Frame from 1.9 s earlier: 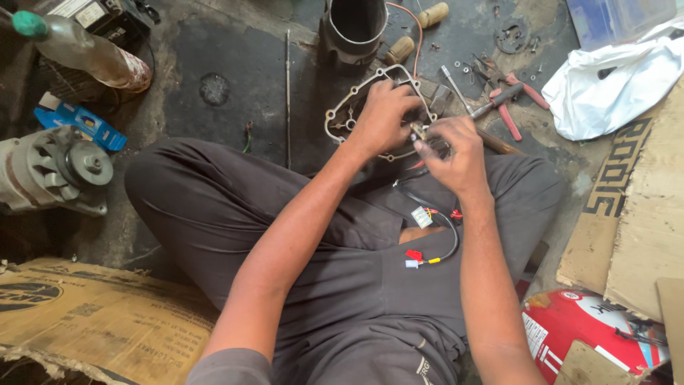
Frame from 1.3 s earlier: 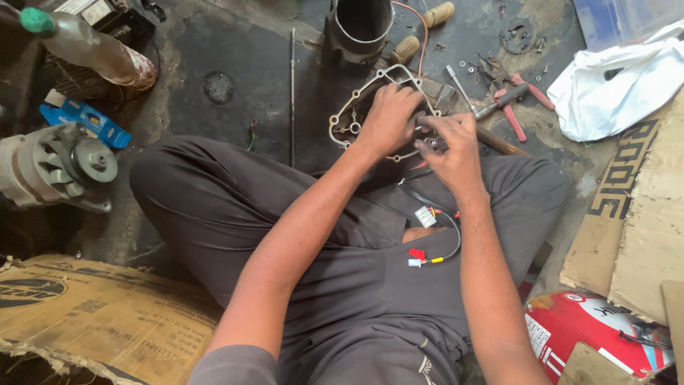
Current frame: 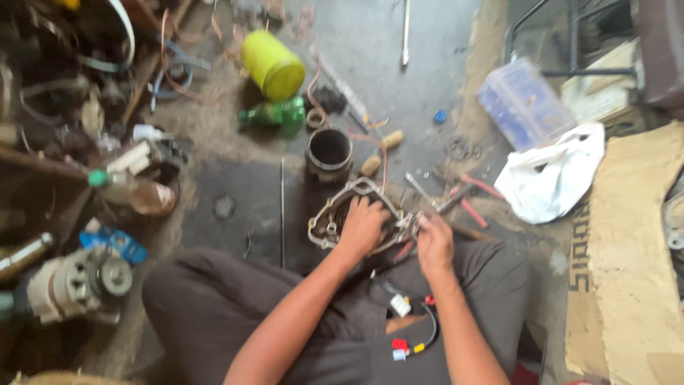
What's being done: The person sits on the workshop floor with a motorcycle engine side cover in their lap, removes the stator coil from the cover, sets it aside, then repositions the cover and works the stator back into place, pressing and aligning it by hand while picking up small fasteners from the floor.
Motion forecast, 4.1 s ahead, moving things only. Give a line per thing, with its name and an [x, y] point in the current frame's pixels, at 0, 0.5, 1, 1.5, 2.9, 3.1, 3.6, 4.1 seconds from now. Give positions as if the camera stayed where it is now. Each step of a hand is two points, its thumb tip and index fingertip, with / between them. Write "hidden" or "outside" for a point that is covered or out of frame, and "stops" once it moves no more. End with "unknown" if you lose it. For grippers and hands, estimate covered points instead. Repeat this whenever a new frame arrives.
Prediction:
left hand: [383, 231]/[388, 217] [386, 233]/[388, 222] [395, 225]/[395, 213] [397, 229]/[400, 210] [394, 239]/[404, 228] [394, 239]/[404, 228] [393, 241]/[398, 227] [392, 246]/[399, 230]
right hand: [424, 218]/[422, 215] [435, 218]/[433, 209] [425, 226]/[427, 219] [425, 222]/[421, 219] [429, 234]/[417, 229] [427, 237]/[416, 230] [421, 235]/[411, 238] [424, 249]/[417, 243]

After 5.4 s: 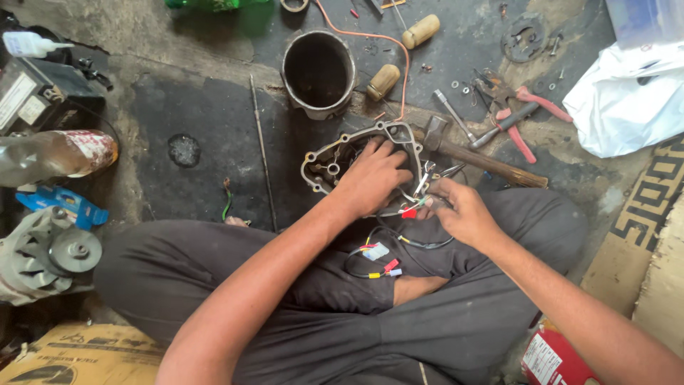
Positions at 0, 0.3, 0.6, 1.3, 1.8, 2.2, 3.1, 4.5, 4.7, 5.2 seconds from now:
metal engine side cover: [360, 168] [358, 160] [357, 155] [358, 166] [359, 162] [358, 151] [353, 161] stops
copper stator coil with red and white connectors: [372, 170] [370, 164] [370, 160] [370, 169] [370, 165] [370, 158] [365, 173] [356, 181] [357, 179] [358, 167]
left hand: [392, 193]/[406, 180] [387, 187]/[403, 170] [388, 185]/[404, 166] [387, 194]/[403, 177] [387, 191]/[404, 173] [393, 176]/[400, 153] [397, 253]/[409, 231] [394, 186]/[389, 167] [392, 187]/[390, 164] [388, 175]/[389, 163]
right hand: [429, 202]/[421, 193] [428, 197]/[418, 183] [425, 188]/[416, 181] [426, 197]/[417, 192] [421, 189]/[420, 192] [432, 165]/[428, 158] [448, 133]/[447, 119] [403, 198]/[407, 161] [400, 196]/[408, 163] [403, 191]/[405, 159]

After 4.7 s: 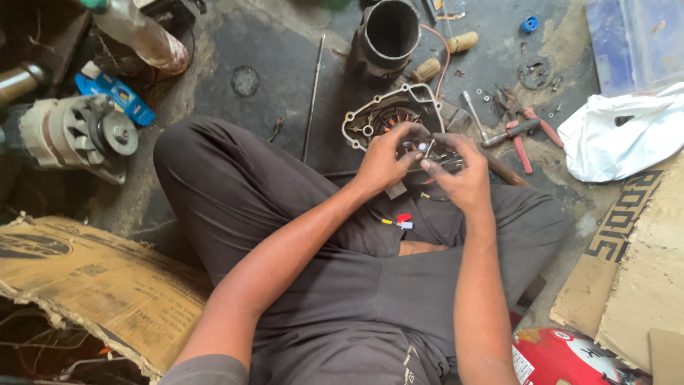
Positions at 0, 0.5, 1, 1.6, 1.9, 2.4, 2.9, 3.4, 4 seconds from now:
left hand: [419, 156]/[421, 134] [417, 145]/[418, 137] [320, 92]/[318, 75] [263, 150]/[258, 139] [278, 148]/[269, 137] [274, 154]/[267, 140] [301, 194]/[292, 163] [304, 215]/[310, 141] [307, 220]/[304, 143]
right hand: [424, 164]/[437, 135] [425, 164]/[434, 135] [426, 157]/[436, 129] [425, 152]/[436, 124] [421, 153]/[431, 125] [422, 151]/[431, 123] [420, 149]/[431, 124] [417, 148]/[427, 125] [516, 112]/[524, 101]

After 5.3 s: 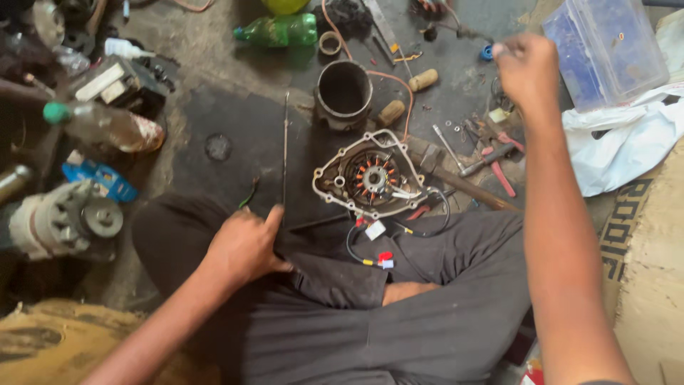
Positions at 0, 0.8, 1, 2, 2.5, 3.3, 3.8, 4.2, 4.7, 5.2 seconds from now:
worn copper stator coil with dirty cable: [429, 3] [464, 88] [463, 87] [463, 106] stops
metal socket wrench: [455, 159] [455, 159] [455, 159] [455, 159] [455, 159] [455, 159] [458, 151] [470, 137] [469, 127] [469, 127]
left hand: [289, 271]/[278, 209] [384, 201]/[385, 172] [384, 201]/[383, 181] [387, 197]/[393, 177] [388, 190]/[385, 175] [390, 197]/[400, 169] [389, 197]/[403, 169] [392, 196]/[401, 168] [395, 196]/[404, 168] [401, 195]/[411, 167]
right hand: [498, 50]/[502, 44] [481, 150]/[488, 134] [446, 136]/[460, 124] [456, 165]/[465, 143] [458, 165]/[466, 143] [467, 159]/[476, 139] [477, 149]/[490, 133] [492, 138]/[504, 125] [512, 222]/[527, 224] [410, 200]/[418, 178]

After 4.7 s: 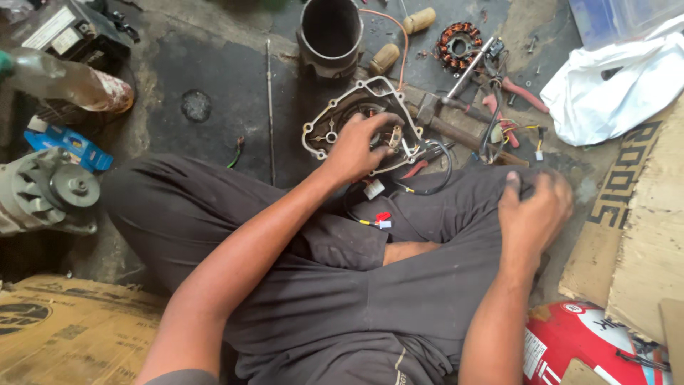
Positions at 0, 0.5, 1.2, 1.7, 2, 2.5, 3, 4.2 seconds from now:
metal engine side cover: [360, 124] [360, 124] [361, 125] [363, 125] [365, 122] [362, 125] [363, 126] [375, 157]
copper stator coil with red and white connectors: [369, 127] [369, 126] [375, 128] [374, 129] [375, 126] [370, 130] [373, 132] [378, 149]
left hand: [390, 152]/[400, 121] [396, 152]/[406, 121] [395, 146]/[408, 121] [398, 147]/[398, 139] [396, 145]/[398, 138] [390, 152]/[398, 127] [394, 153]/[404, 132] [348, 142]/[343, 119]
right hand: [512, 174]/[528, 175] [406, 156]/[415, 132] [414, 146]/[420, 130] [431, 139]/[434, 132] [431, 140]/[432, 136] [421, 142]/[422, 135] [404, 153]/[413, 142] [403, 131]/[410, 123]

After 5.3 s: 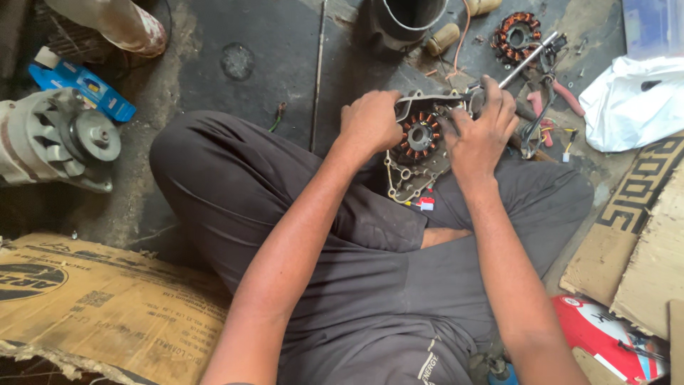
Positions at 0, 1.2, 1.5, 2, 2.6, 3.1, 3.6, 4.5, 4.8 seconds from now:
metal engine side cover: [420, 142] [419, 146] [418, 145] [413, 146] [408, 147] stops
copper stator coil with red and white connectors: [419, 136] [418, 139] [419, 138] [412, 143] [406, 140] stops
left hand: [390, 129]/[396, 102] [442, 118]/[435, 94] [449, 127]/[447, 90] [451, 126]/[445, 96] [453, 96]/[439, 89] [444, 90]/[446, 84] [449, 88]/[443, 85] [458, 98]/[445, 87] [455, 98]/[442, 91]
right hand: [441, 124]/[452, 115] [462, 109]/[472, 99] [480, 104]/[488, 86] [472, 98]/[470, 87] [474, 87]/[483, 77] [453, 128]/[463, 114] [434, 129]/[450, 108] [449, 150]/[449, 132] [443, 131]/[447, 132]

